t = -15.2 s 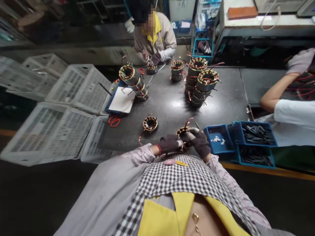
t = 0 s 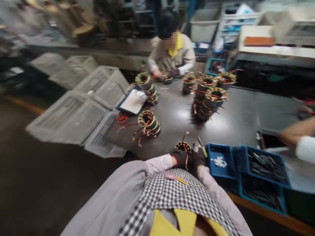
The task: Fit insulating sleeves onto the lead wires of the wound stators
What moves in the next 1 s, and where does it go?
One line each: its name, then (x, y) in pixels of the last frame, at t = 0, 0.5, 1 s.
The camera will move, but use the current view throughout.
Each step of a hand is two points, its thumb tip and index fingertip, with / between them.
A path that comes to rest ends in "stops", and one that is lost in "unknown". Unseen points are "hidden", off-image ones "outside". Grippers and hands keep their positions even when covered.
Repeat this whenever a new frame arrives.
wound stator with lead wires: (184, 151) (144, 119) (139, 116)
left hand: (188, 159)/(186, 160) (154, 132)/(150, 130) (142, 124)/(138, 123)
right hand: (188, 145)/(186, 147) (179, 148)/(176, 147) (145, 133)/(146, 136)

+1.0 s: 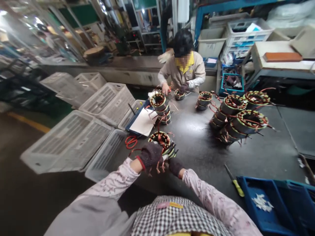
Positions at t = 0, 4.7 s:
left hand: (164, 154)/(158, 152) (208, 194)/(197, 183)
right hand: (164, 162)/(165, 166) (234, 192)/(217, 184)

